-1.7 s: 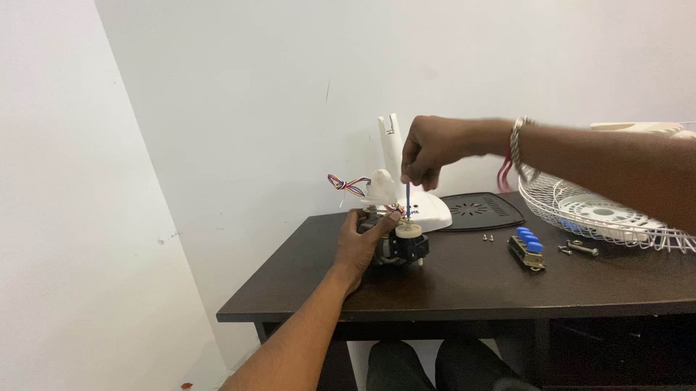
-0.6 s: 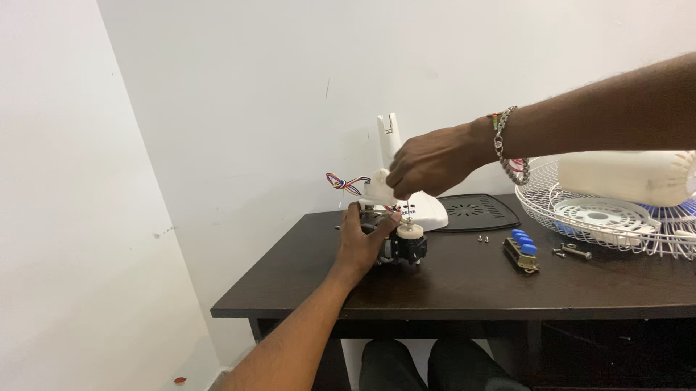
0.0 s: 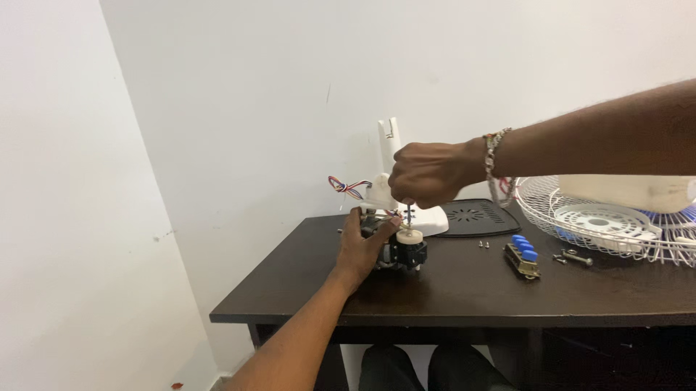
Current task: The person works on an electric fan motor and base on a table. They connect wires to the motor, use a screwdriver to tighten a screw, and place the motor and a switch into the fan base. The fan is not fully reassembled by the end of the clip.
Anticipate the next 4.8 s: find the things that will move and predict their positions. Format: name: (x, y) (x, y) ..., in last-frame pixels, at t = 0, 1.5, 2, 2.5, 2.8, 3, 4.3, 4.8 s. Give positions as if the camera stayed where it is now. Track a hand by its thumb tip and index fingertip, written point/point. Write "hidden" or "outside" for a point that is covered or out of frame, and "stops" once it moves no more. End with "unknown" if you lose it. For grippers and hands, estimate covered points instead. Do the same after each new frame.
blue screwdriver: (409, 210) (409, 215) (410, 217) (409, 222) (409, 218) (407, 214) (406, 224) (411, 225)
left hand: (398, 222)/(379, 217) (397, 223)/(383, 217) (399, 222)/(383, 219) (400, 223)/(382, 220) (398, 224)/(383, 218) (396, 223)/(384, 217) (394, 225)/(385, 224) (400, 225)/(389, 231)
right hand: (415, 189)/(429, 193) (417, 206)/(404, 213) (414, 203)/(412, 214) (418, 218)/(402, 217) (418, 215)/(406, 215) (419, 209)/(405, 210) (407, 212)/(410, 215) (406, 209)/(425, 214)

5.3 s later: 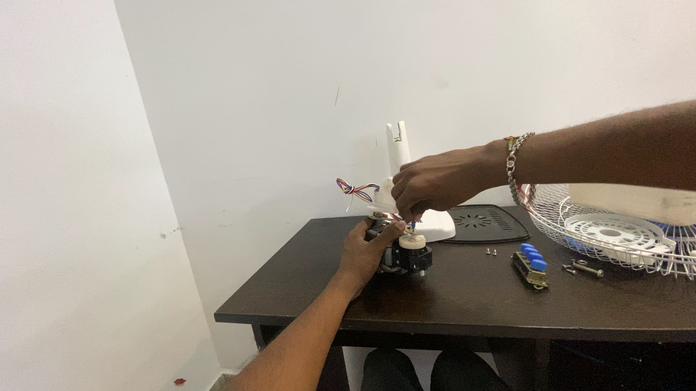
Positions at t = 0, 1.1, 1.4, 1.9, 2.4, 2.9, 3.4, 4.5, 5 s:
blue screwdriver: (413, 222) (414, 225) (414, 216) (416, 205) (419, 206) (421, 207) (417, 212) (417, 210) (422, 205)
right hand: (415, 218)/(416, 220) (413, 218)/(415, 222) (417, 214)/(412, 215) (409, 199)/(405, 187) (416, 196)/(409, 193) (418, 202)/(414, 199) (415, 204)/(417, 199) (412, 206)/(417, 206) (421, 200)/(417, 202)

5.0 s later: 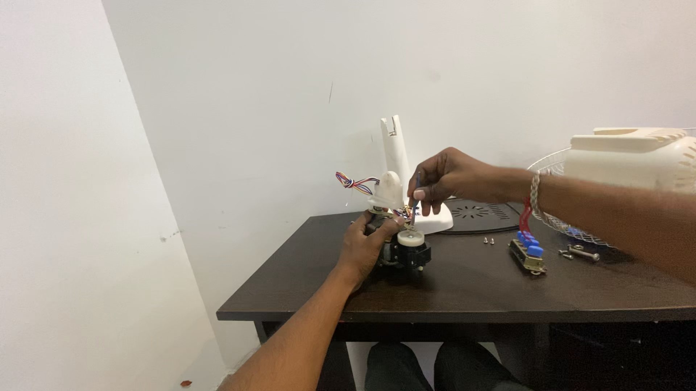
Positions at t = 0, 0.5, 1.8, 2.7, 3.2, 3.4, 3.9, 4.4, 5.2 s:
blue screwdriver: (416, 199) (407, 197) (411, 202) (409, 201) (410, 204) (411, 207) (414, 211) (408, 204) (412, 212)
right hand: (416, 194)/(412, 196) (403, 178)/(398, 196) (408, 194)/(415, 196) (409, 198)/(419, 199) (408, 195)/(417, 205) (406, 202)/(416, 209) (412, 203)/(424, 210) (405, 203)/(422, 209) (405, 198)/(417, 207)

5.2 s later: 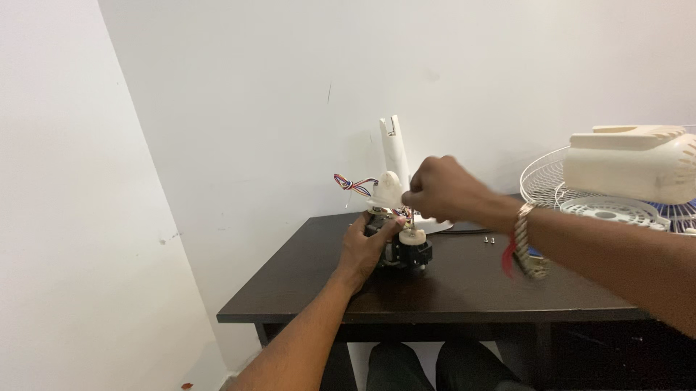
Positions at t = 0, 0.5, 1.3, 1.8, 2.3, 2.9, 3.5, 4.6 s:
blue screwdriver: (413, 214) (459, 251) (464, 260) stops
fan motor with wires: (396, 238) (395, 238) (392, 239) (391, 238) (389, 236) (385, 240) (384, 235) (382, 222)
left hand: (402, 222)/(392, 222) (394, 229)/(389, 219) (377, 223)/(387, 218) (380, 224)/(378, 212) (373, 218)/(360, 212) (335, 208)/(338, 222) (379, 226)/(377, 224) (381, 252)/(393, 205)
right hand: (406, 200)/(419, 208) (460, 240)/(466, 242) (414, 208)/(417, 214) (398, 255)/(419, 217) (403, 242)/(412, 214) (404, 233)/(410, 234) (407, 228)/(404, 227) (428, 190)/(427, 204)

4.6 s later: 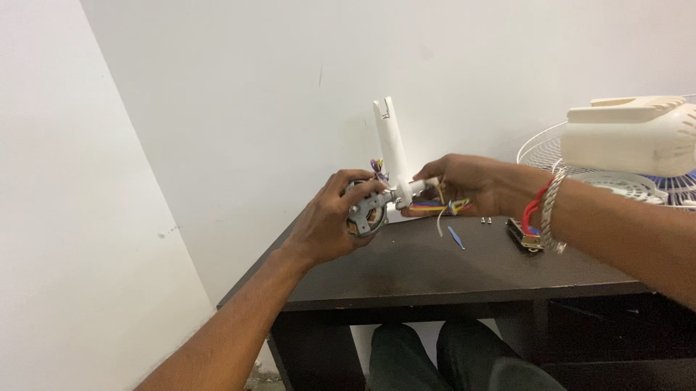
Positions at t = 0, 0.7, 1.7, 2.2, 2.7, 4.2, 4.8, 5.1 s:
fan motor with wires: (375, 207) (373, 225) (363, 238) (333, 224) (307, 210) (319, 195) stops
left hand: (375, 237)/(384, 189) (357, 260)/(379, 216) (367, 221)/(338, 222) (340, 240)/(316, 205) (311, 221)/(291, 188) (303, 208)/(290, 201) (362, 224)/(344, 200) (361, 225)/(339, 199)
right hand: (420, 172)/(420, 187) (416, 204)/(419, 208) (410, 208)/(414, 216) (418, 204)/(425, 193) (440, 237)/(445, 233) (443, 241)/(441, 234) (423, 157)/(420, 118) (397, 120)/(389, 67)

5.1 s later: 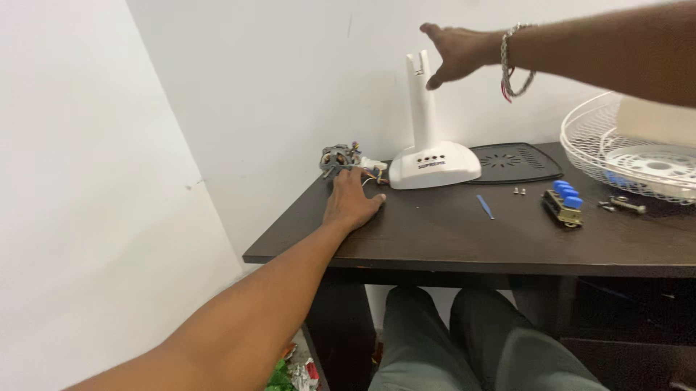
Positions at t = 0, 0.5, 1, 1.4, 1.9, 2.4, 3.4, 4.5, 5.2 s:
white fan base: (431, 154) (430, 152) (433, 153) (435, 157) (423, 131) (394, 113) (443, 129) (364, 100) (359, 107)
white power cord: hidden hidden hidden hidden hidden (418, 179) (418, 179) (418, 179) (452, 156)
left hand: (383, 199)/(361, 172) (384, 196)/(363, 171) (383, 196)/(362, 171) (383, 196)/(362, 170) (383, 194)/(364, 169) (393, 177)/(341, 138) (440, 158)/(448, 126) (324, 119)/(320, 112) (320, 131)/(318, 121)
right hand: (429, 89)/(425, 29) (427, 95)/(412, 44) (418, 94)/(416, 44) (416, 87)/(418, 33) (405, 55)/(413, 10) (362, 33)/outside (364, 25)/(384, 12) (440, 180)/(445, 141) (457, 147)/(461, 144)

